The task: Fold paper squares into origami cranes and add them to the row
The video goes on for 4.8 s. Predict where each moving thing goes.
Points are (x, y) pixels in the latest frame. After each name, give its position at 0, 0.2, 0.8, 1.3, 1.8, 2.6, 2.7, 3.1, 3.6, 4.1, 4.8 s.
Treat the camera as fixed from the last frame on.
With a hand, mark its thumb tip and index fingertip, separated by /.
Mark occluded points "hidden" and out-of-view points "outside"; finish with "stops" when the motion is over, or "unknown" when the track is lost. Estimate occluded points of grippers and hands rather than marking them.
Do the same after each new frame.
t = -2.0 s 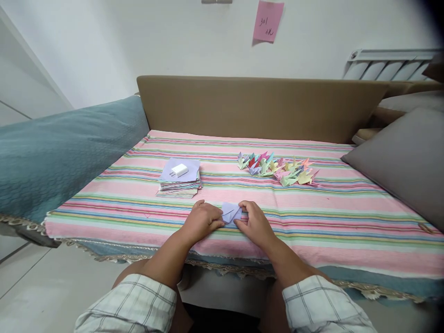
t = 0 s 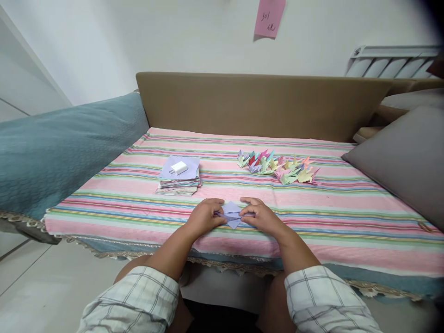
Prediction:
lavender folded origami paper: (231, 215) (232, 214) (226, 213) (225, 213) (224, 213) (223, 214) (223, 214) (220, 216) (229, 213) stops
left hand: (226, 222)/(224, 217) (226, 220)/(223, 218) (221, 217)/(221, 216) (216, 214)/(216, 215) (216, 214)/(209, 218) (214, 217)/(210, 220) (214, 218)/(210, 219) (211, 218)/(208, 214) (224, 236)/(230, 213) (227, 249)/(231, 219) (226, 248)/(232, 220)
right hand: (242, 219)/(239, 217) (244, 218)/(240, 218) (228, 218)/(227, 222) (226, 215)/(228, 220) (225, 213)/(231, 219) (225, 216)/(230, 217) (226, 216)/(229, 215) (225, 216)/(222, 210) (225, 216)/(224, 212) (237, 212)/(237, 215) (237, 216)/(239, 216)

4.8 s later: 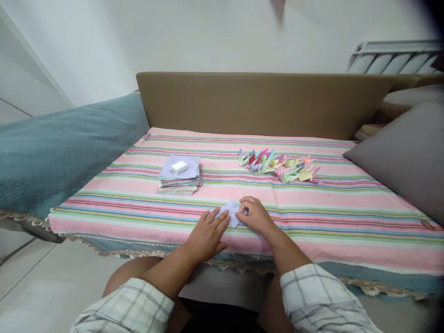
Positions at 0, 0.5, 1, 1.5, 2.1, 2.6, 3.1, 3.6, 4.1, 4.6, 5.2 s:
left hand: (227, 246)/(233, 218) (227, 247)/(234, 220) (227, 246)/(234, 219) (228, 246)/(233, 218) (238, 243)/(238, 215) (239, 241)/(239, 216) (238, 241)/(239, 217) (238, 241)/(239, 216) (236, 238)/(236, 212) (231, 242)/(230, 214) (230, 245)/(233, 215)
right hand: (238, 214)/(240, 214) (246, 213)/(245, 212) (244, 224)/(231, 216) (246, 215)/(239, 210) (247, 214)/(243, 215) (252, 214)/(242, 212) (253, 216)/(243, 215) (255, 224)/(241, 216) (234, 234)/(230, 213) (232, 237)/(230, 218) (231, 225)/(231, 209)

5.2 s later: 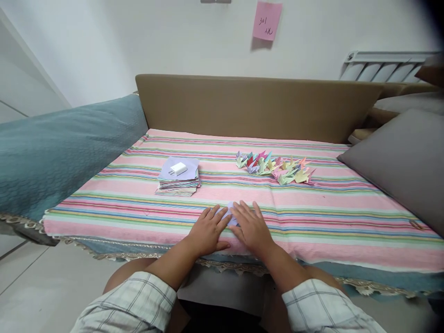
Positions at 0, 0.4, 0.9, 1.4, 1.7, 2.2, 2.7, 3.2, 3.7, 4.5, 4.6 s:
lavender folded origami paper: (231, 215) (225, 214) (218, 215) (225, 214) (227, 214) (231, 215) (224, 214) (228, 216) stops
left hand: (229, 246)/(231, 216) (223, 246)/(227, 216) (211, 243)/(210, 213) (223, 248)/(223, 216) (217, 248)/(226, 221) unknown
right hand: (230, 226)/(230, 210) (221, 236)/(224, 210) (220, 242)/(218, 216) (222, 243)/(219, 218) (232, 237)/(227, 220) (247, 218)/(248, 215) (220, 237)/(222, 211) (230, 234)/(236, 210) (231, 234)/(236, 210) (233, 233)/(230, 216) (233, 230)/(230, 217)

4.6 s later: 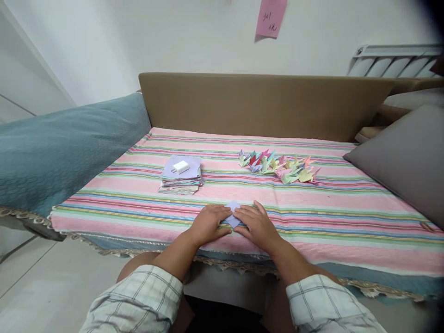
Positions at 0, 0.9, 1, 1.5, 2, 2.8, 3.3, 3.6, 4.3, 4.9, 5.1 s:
lavender folded origami paper: (232, 214) (242, 199) (238, 201) (235, 214) (234, 222) (235, 213) stops
left hand: (230, 233)/(234, 213) (230, 205)/(218, 187) (233, 207)/(230, 196) (235, 212)/(234, 210) (237, 216)/(234, 207) (236, 249)/(242, 218) (233, 249)/(242, 218) (233, 248)/(242, 218) (231, 249)/(239, 221) stops
right hand: (235, 229)/(232, 216) (244, 205)/(242, 201) (241, 208)/(239, 204) (239, 210)/(238, 211) (240, 208)/(241, 209) (247, 211)/(244, 204) (235, 232)/(239, 208) (242, 229)/(246, 210) (253, 220)/(258, 208) (232, 229)/(238, 205) (240, 224)/(250, 201)

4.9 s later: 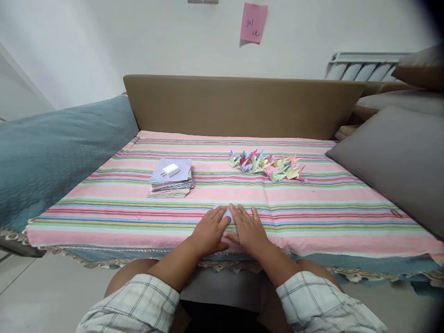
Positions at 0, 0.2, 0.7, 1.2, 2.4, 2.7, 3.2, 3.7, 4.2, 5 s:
left hand: (224, 247)/(231, 219) (225, 248)/(230, 221) (219, 227)/(218, 205) (210, 218)/(213, 213) (218, 219)/(220, 214) (218, 219)/(223, 213) (221, 218)/(223, 216) (221, 217)/(221, 217) (223, 218)/(225, 216) (226, 228)/(227, 223)
right hand: (224, 230)/(230, 206) (233, 224)/(242, 201) (227, 228)/(224, 214) (229, 216)/(225, 213) stops

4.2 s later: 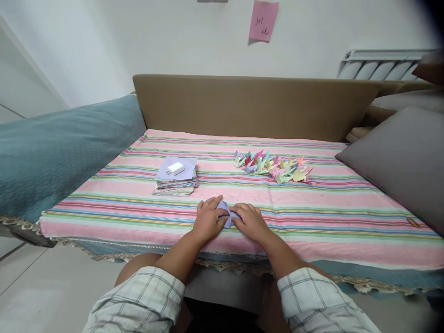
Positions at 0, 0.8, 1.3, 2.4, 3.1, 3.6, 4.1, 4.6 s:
lavender folded origami paper: (226, 214) (226, 213) (225, 212) (225, 215) (230, 210) (235, 210) (238, 212) (233, 213)
left hand: (226, 218)/(229, 216) (229, 229)/(230, 223) (230, 228)/(230, 220) (230, 230)/(230, 209) (231, 222)/(229, 207) (233, 219)/(234, 215) (237, 218)/(237, 218) (229, 215)/(230, 214)
right hand: (233, 218)/(228, 209) (234, 219)/(229, 210) (233, 217)/(228, 210) (234, 218)/(228, 209) (235, 218)/(231, 212) (239, 206)/(238, 204) (241, 209)/(238, 200) (239, 208)/(234, 204)

